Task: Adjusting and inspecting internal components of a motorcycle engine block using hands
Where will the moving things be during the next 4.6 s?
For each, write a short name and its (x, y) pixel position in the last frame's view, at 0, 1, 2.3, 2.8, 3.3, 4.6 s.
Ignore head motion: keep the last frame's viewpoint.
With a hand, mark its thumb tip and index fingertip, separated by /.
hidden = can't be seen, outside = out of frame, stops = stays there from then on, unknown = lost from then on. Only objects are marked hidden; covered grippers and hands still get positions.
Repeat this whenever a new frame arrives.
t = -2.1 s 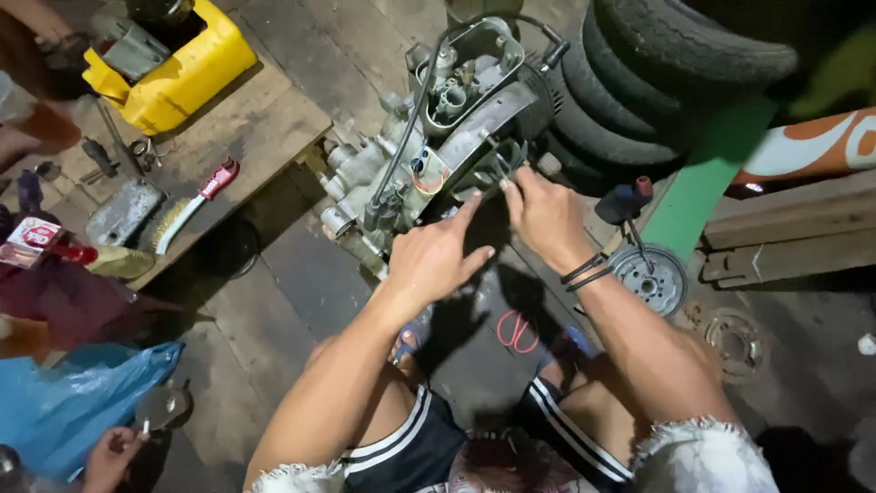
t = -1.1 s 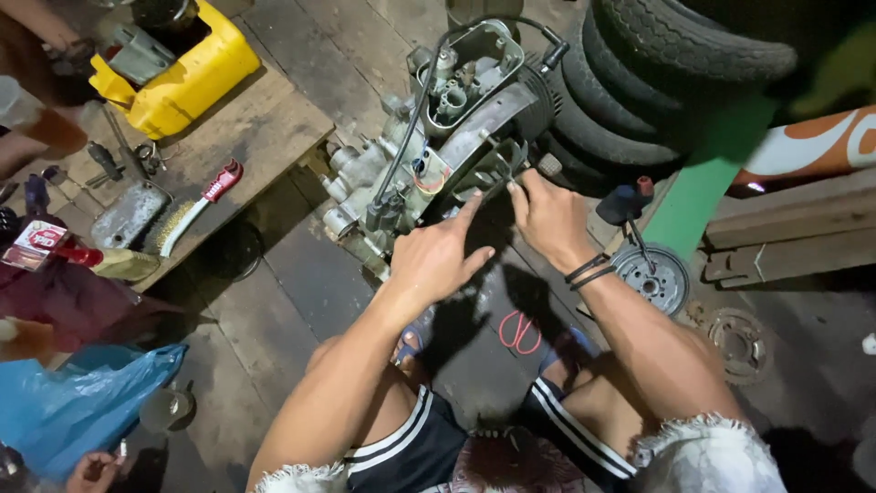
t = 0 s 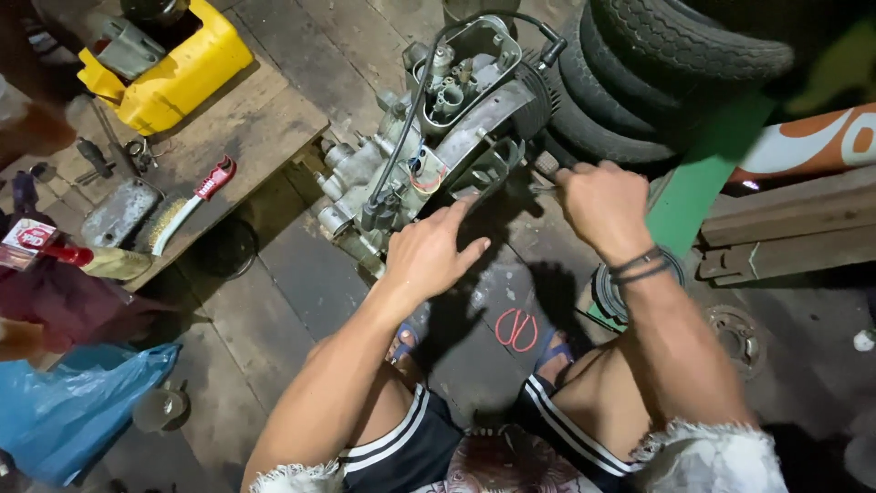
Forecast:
small metal wrench: (546, 189) (547, 182) (517, 168) (517, 166) (515, 168) (534, 178)
right hand: (565, 185)/(568, 185) (569, 194)/(573, 189) (516, 180)/(525, 174) (521, 178)/(525, 176) (515, 184)/(524, 177) (551, 199)/(558, 191)

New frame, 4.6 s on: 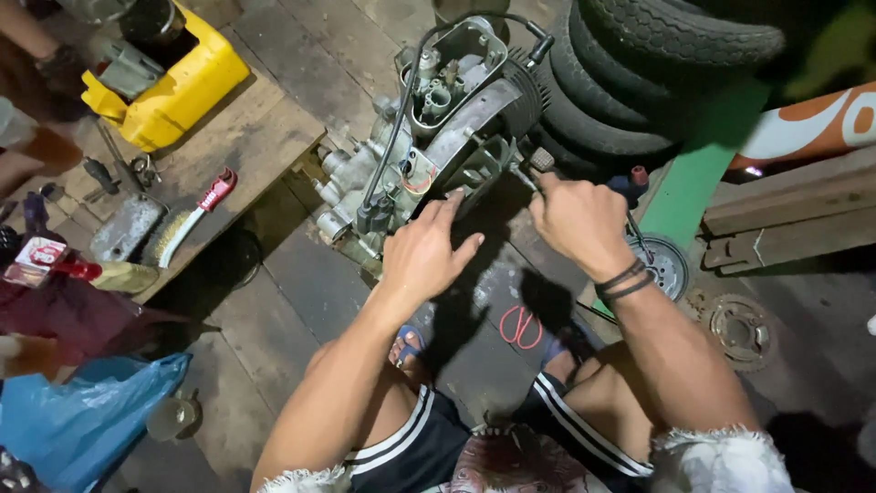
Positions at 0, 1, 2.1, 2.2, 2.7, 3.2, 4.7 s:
small metal wrench: (526, 179) (516, 160) (636, 101) (641, 91) (636, 95) (584, 82) (545, 105)
left hand: (474, 241)/(457, 195) (473, 243)/(455, 199) (370, 239)/(353, 246) (349, 248)/(340, 253) (323, 285)/(314, 289) (303, 309)/(294, 310) (326, 299)/(309, 310)
right hand: (543, 199)/(550, 192) (531, 172)/(531, 168) (639, 118)/(646, 112) (637, 106)/(643, 98) (628, 104)/(639, 96) (578, 93)/(591, 81) (543, 116)/(552, 105)

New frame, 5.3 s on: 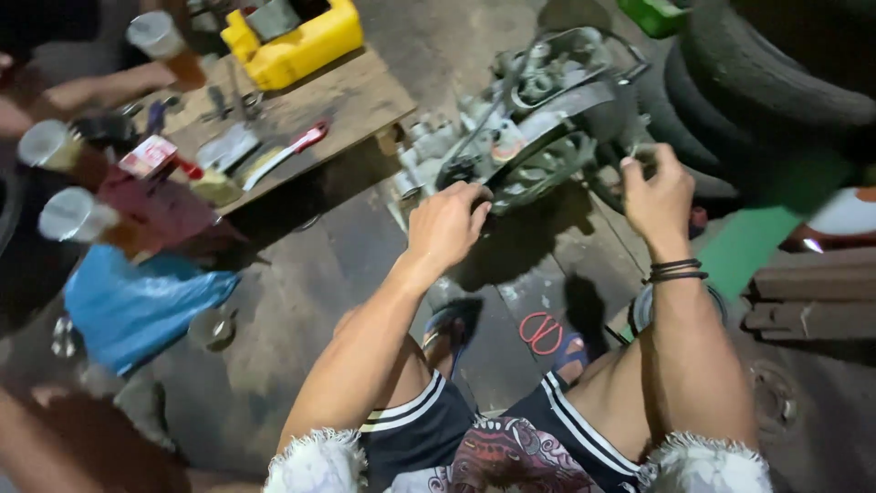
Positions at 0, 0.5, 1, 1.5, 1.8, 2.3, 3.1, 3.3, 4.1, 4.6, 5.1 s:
small metal wrench: (635, 151) (614, 190) (613, 197) (609, 189) (611, 184) (620, 176) (626, 172) (626, 172) (622, 178) (624, 181) (599, 213)
left hand: (484, 208)/(483, 199) (541, 197)/(550, 183) (567, 199)/(574, 177) (566, 203)/(566, 173) (565, 208)/(564, 176) stops
right hand: (627, 167)/(635, 158) (611, 210)/(619, 203) (609, 213)/(624, 211) (604, 205)/(618, 196) (607, 195)/(616, 200) (617, 186)/(622, 195) (616, 187)/(624, 193) (618, 185)/(622, 197) (616, 193)/(621, 195) (620, 191)/(622, 195) (613, 192)/(614, 195)

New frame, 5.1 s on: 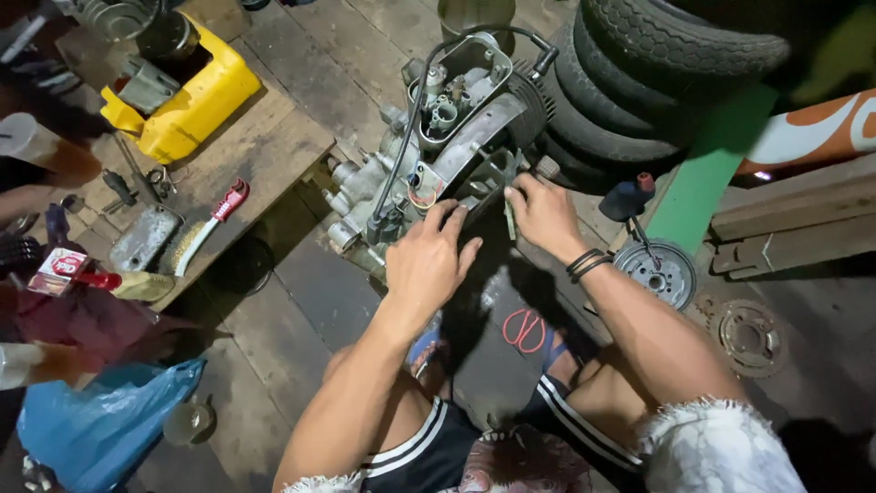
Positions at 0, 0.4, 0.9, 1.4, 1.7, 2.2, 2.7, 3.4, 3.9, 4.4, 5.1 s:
small metal wrench: (509, 216) (511, 213) (513, 211) (509, 208) (512, 202) (514, 199) (513, 201) (514, 199) (515, 186) (512, 168) (517, 167)
left hand: (475, 243)/(460, 210) (474, 245)/(461, 211) (476, 245)/(462, 209) (478, 264)/(462, 213) (400, 228)/(379, 194) (377, 227)/(348, 196) (423, 243)/(395, 194) (472, 274)/(468, 231) stops
right hand: (512, 193)/(515, 192) (515, 192)/(515, 193) (515, 198)/(516, 198) (510, 194)/(517, 195) (512, 186)/(519, 184) (516, 183)/(516, 183) (516, 187)/(522, 189) (516, 193)/(520, 194) (524, 198)/(528, 197) (520, 171)/(523, 166) (521, 184)/(538, 188)

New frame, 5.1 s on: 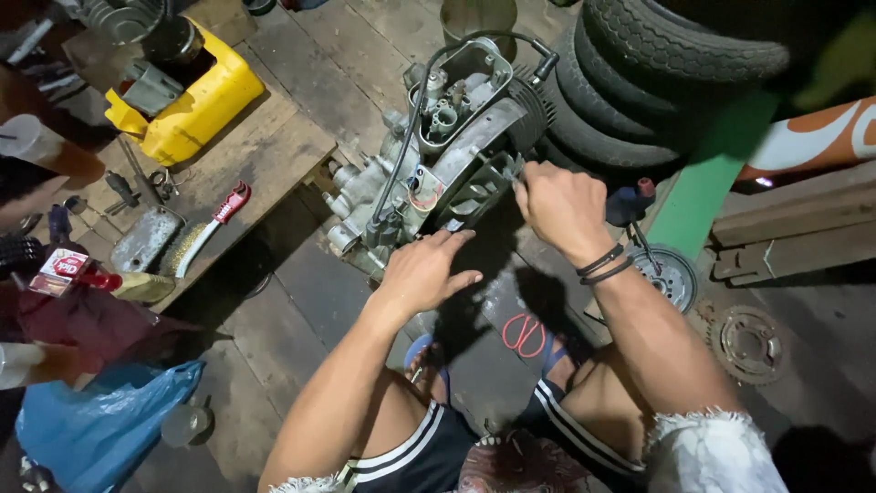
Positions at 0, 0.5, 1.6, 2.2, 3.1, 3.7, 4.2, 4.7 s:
right hand: (522, 186)/(539, 191) (519, 174)/(536, 180) (516, 169)/(529, 184) (528, 173)/(540, 173) (525, 179)/(532, 173) (516, 186)/(526, 185) (518, 191)/(522, 193) (513, 189)/(521, 190)

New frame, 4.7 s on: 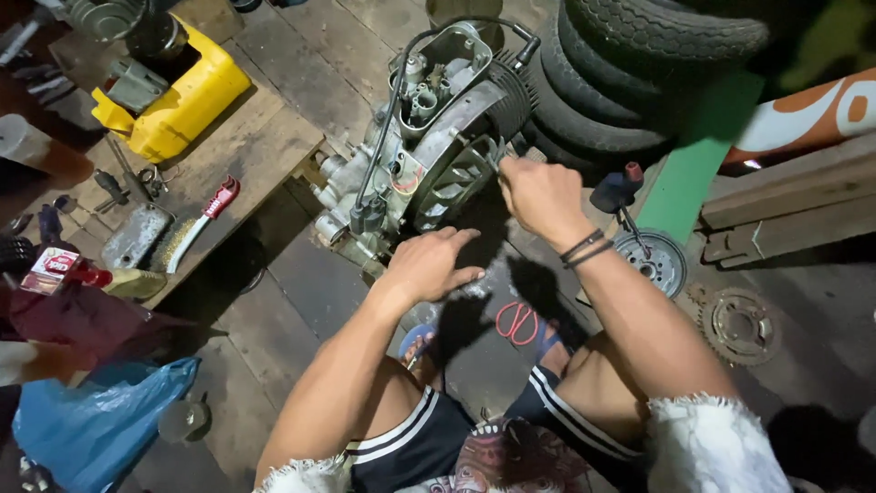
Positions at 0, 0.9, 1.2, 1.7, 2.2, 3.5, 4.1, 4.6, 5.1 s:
small metal wrench: (497, 164) (500, 162) (514, 159) (501, 161) (498, 169) (499, 165) (511, 158) (498, 170) (499, 176)
left hand: (476, 272)/(473, 234) (475, 274)/(473, 236) (476, 275)/(472, 237) (477, 275)/(473, 239) (476, 275)/(472, 239) (478, 275)/(475, 237) (478, 275)/(475, 237) (481, 275)/(478, 238) (491, 276)/(490, 237)
right hand: (508, 181)/(515, 182) (508, 180)/(519, 184) (522, 177)/(536, 177) (508, 170)/(518, 179) (511, 185)/(518, 190) (510, 182)/(517, 183) (514, 165)/(527, 165) (515, 181)/(519, 180) (516, 191)/(522, 183)

